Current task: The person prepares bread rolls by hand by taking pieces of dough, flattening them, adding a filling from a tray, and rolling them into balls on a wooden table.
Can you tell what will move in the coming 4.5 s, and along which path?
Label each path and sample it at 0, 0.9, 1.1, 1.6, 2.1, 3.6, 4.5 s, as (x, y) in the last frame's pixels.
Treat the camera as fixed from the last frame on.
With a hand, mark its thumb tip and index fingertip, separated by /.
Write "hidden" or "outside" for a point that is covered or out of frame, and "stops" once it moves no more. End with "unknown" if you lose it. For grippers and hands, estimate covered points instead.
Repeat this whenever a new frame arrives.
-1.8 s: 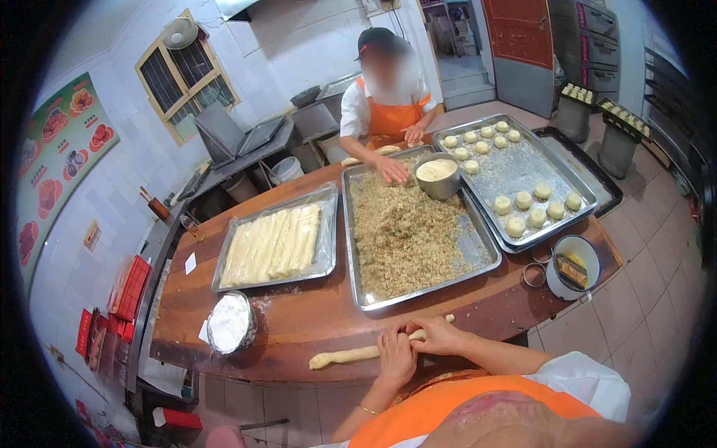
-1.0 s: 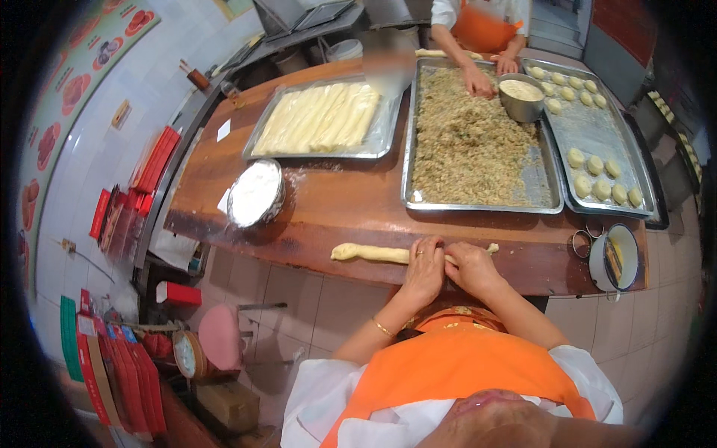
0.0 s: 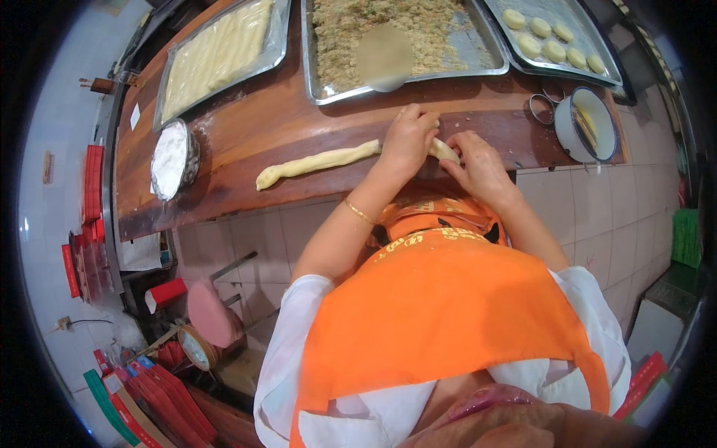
long dough rope: (319, 161) (319, 161) (319, 161) (311, 163) (303, 168) (309, 166) (309, 166)
dough piece for a filled roll: (443, 150) (421, 151) (427, 155) (420, 142) (420, 142) (425, 153) (431, 144)
left hand: (433, 130)/(434, 118) (411, 134)/(423, 123) (452, 122)/(458, 94) (376, 135)/(377, 116) (355, 157)/(355, 144) (457, 123)/(465, 93) (420, 137)/(421, 129)
right hand: (448, 161)/(451, 145) (474, 126)/(470, 120) (493, 120)/(490, 112) (473, 139)/(470, 134) (359, 157)/(350, 135) (500, 113)/(495, 101) (499, 133)/(492, 127)

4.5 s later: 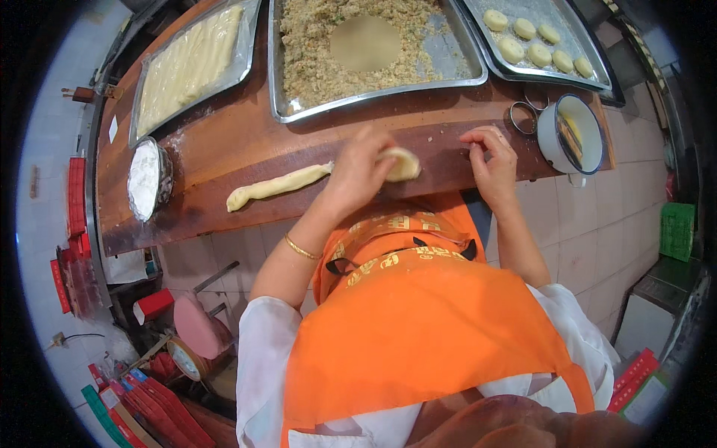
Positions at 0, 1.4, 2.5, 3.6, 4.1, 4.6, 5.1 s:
dough piece for a filled roll: (400, 164) (360, 146) (361, 149) (358, 151) (348, 119) (364, 78) (366, 63)
left hand: (391, 154)/(392, 144) (368, 150)/(366, 135) (366, 148)/(366, 134) (359, 146)/(361, 134) (335, 99)/(344, 90) (336, 56)/(354, 50) (340, 53)/(347, 50)
right hand: (477, 145)/(469, 139) (369, 60)/(373, 35) (385, 25)/(389, 34) outside/(414, 21) (377, 35)/(379, 24) (360, 65)/(351, 48) (394, 38)/(393, 13)

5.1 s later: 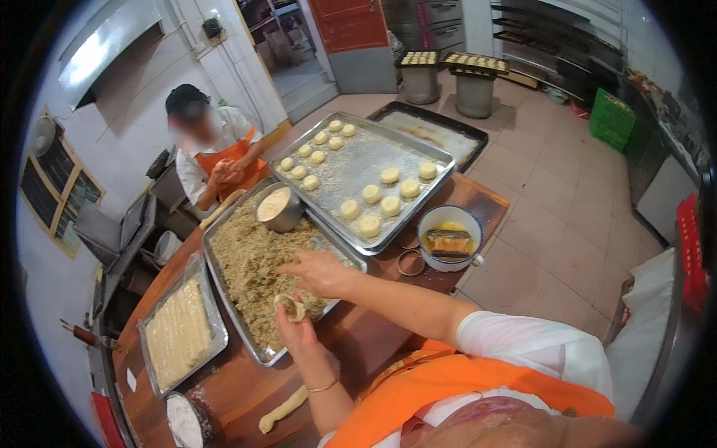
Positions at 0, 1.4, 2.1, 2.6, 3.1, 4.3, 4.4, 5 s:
dough piece for a filled roll: (291, 307) (280, 318) (287, 323) (298, 318) (300, 317) (298, 320) (297, 323) (309, 307)
left hand: (275, 303)/(279, 298) (258, 309)/(267, 304) (271, 313)/(279, 307) (276, 310)/(286, 303) (279, 312)/(287, 303) (278, 315)/(283, 310) (278, 315)/(283, 308) (298, 323)/(307, 304)
right hand: (296, 282)/(285, 264) (279, 312)/(266, 307) (293, 323)/(283, 318) (295, 326)/(279, 309) (295, 322)/(280, 306) (294, 328)/(275, 311) (294, 335)/(271, 307) (299, 305)/(293, 290)

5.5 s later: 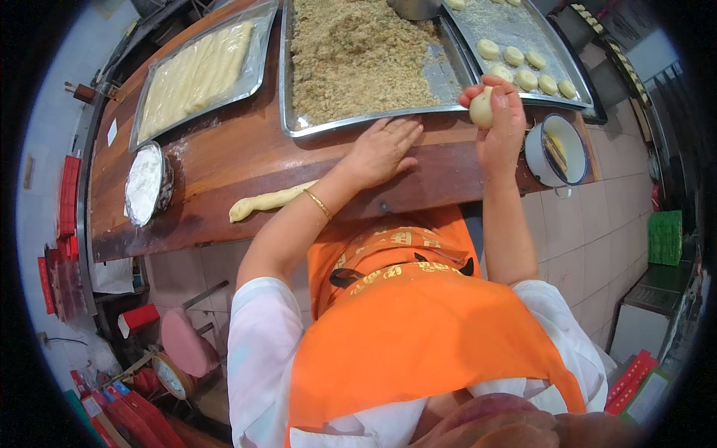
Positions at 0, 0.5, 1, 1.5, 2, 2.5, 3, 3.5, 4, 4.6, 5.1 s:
dough piece for a filled roll: (484, 109) (409, 123) (413, 107) (408, 99) (403, 91) (398, 83) (395, 101) (398, 97) (400, 108) (431, 103) (437, 105)
left hand: (417, 160)/(422, 126) (391, 113)/(414, 104) (382, 93)/(411, 92) (409, 58)/(402, 39) (373, 63)/(374, 56) (373, 76)/(394, 72) (368, 79)/(399, 80) (382, 95)/(394, 87) (383, 102)/(403, 96) (383, 76)/(371, 64) (393, 75)/(386, 69)
right hand: (496, 88)/(485, 79) (398, 108)/(401, 72) (392, 81)/(386, 65) (384, 57)/(384, 58) (381, 63)/(376, 61) (374, 60)/(370, 34) (384, 77)/(362, 68) (399, 66)/(367, 74) (398, 77)/(368, 84) (448, 71)/(414, 81) (458, 71)/(415, 72)

